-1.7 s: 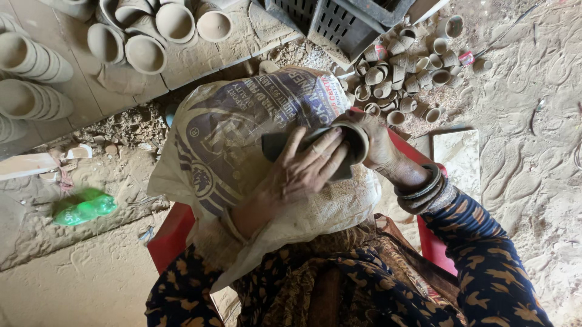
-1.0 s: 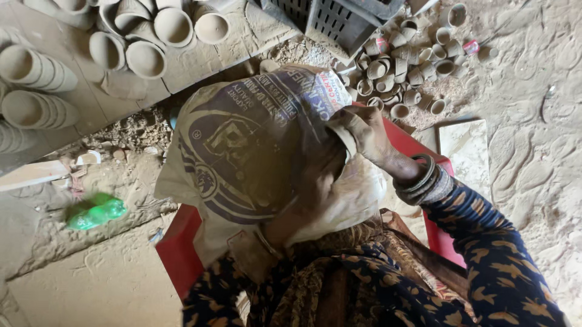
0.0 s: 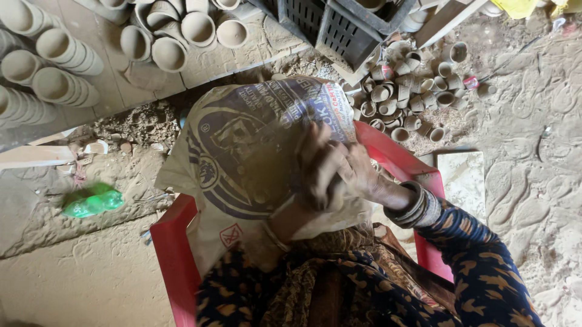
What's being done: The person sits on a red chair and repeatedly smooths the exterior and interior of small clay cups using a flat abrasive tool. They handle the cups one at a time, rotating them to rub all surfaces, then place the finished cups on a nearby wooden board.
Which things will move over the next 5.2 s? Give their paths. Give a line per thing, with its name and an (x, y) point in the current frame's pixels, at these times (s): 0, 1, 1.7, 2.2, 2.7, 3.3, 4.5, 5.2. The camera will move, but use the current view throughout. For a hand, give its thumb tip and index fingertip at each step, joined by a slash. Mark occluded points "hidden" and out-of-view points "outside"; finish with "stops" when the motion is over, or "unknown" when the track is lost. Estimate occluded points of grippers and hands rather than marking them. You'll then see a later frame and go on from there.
small ribbed clay cup: (335, 173) (324, 151) (308, 169) (340, 128) (336, 127) (320, 155) (337, 161) (317, 163)
piece of sandpaper: (314, 159) (293, 158) (288, 195) (238, 186) (272, 218) (281, 176) (330, 173) (300, 165)
left hand: (329, 139)/(324, 118) (276, 131)/(295, 115) (257, 166)/(280, 121) (238, 181)/(247, 151) (318, 212)/(316, 210) (266, 160)/(284, 130) (335, 177)/(329, 152) (299, 157)/(309, 158)
right hand: (331, 161)/(333, 149) (351, 154)/(331, 125) (315, 186)/(308, 178) (360, 141)/(355, 129) (360, 124)/(341, 109) (337, 168)/(334, 157) (341, 173)/(330, 161) (325, 182)/(317, 174)

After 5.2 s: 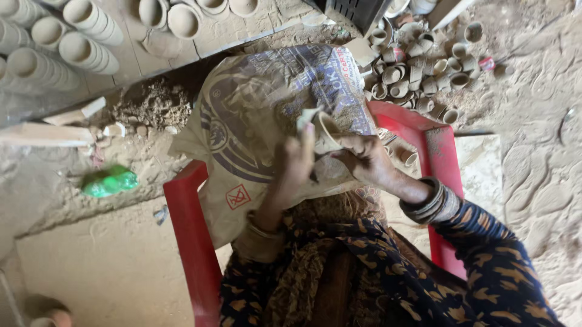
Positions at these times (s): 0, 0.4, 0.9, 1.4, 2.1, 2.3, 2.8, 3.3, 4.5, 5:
small ribbed clay cup: (326, 134) (332, 130) (340, 135) (342, 131) (332, 148) (343, 148) (328, 140) (339, 143) (328, 142) (331, 130)
piece of sandpaper: (309, 136) (297, 144) (291, 153) (283, 156) (297, 135) (318, 140) (298, 142) (319, 142) (300, 152) (284, 151)
left hand: (309, 125)/(318, 131) (285, 140)/(298, 151) (285, 157)/(302, 149) (277, 160)/(282, 130) (312, 131)/(304, 89) (340, 147)/(329, 113) (292, 143)/(304, 105) (322, 143)/(312, 100) (283, 136)/(302, 96) (253, 140)/(271, 104)
right hand: (334, 154)/(326, 144) (340, 153)/(335, 140) (352, 156)/(347, 133) (353, 155)/(352, 137) (334, 167)/(330, 161) (345, 154)/(337, 148) (334, 161)/(330, 145) (340, 158)/(335, 153) (336, 160)/(331, 142) (356, 131)/(334, 116)

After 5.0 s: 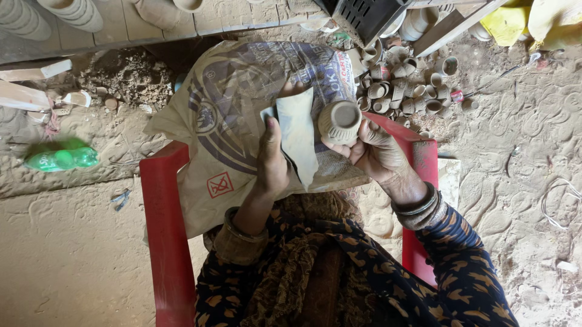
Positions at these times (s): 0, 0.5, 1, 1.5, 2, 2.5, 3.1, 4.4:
small ribbed clay cup: (340, 123) (342, 122) (325, 145) (346, 106) (327, 137) (339, 117) (318, 142) (348, 136)
piece of sandpaper: (296, 134) (318, 132) (321, 138) (337, 164) (321, 160) (279, 131) (300, 130) (333, 142)
left hand: (270, 118)/(287, 87) (329, 146)/(315, 108) (295, 128)/(331, 121) (306, 125)/(335, 120) (291, 118)/(323, 113) (238, 112)/(265, 94) (292, 141)/(309, 135) (332, 149)/(330, 118)
right hand: (366, 125)/(344, 109) (352, 145)/(346, 121) (331, 163)/(332, 160) (345, 131)/(353, 126) (324, 154)/(323, 145) (364, 121)/(347, 110) (334, 157)/(327, 144) (336, 149)/(331, 141)

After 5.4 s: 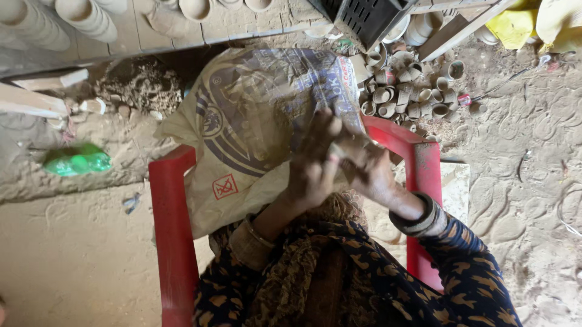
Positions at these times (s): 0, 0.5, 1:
small ribbed clay cup: (342, 148) (320, 147) (355, 150)
piece of sandpaper: (329, 145) (308, 148) (335, 141)
left hand: (326, 145)/(325, 110) (294, 127)/(318, 125) (350, 166)/(358, 139)
right hand: (342, 162)/(336, 149) (328, 167)/(325, 156) (352, 148)/(346, 140)

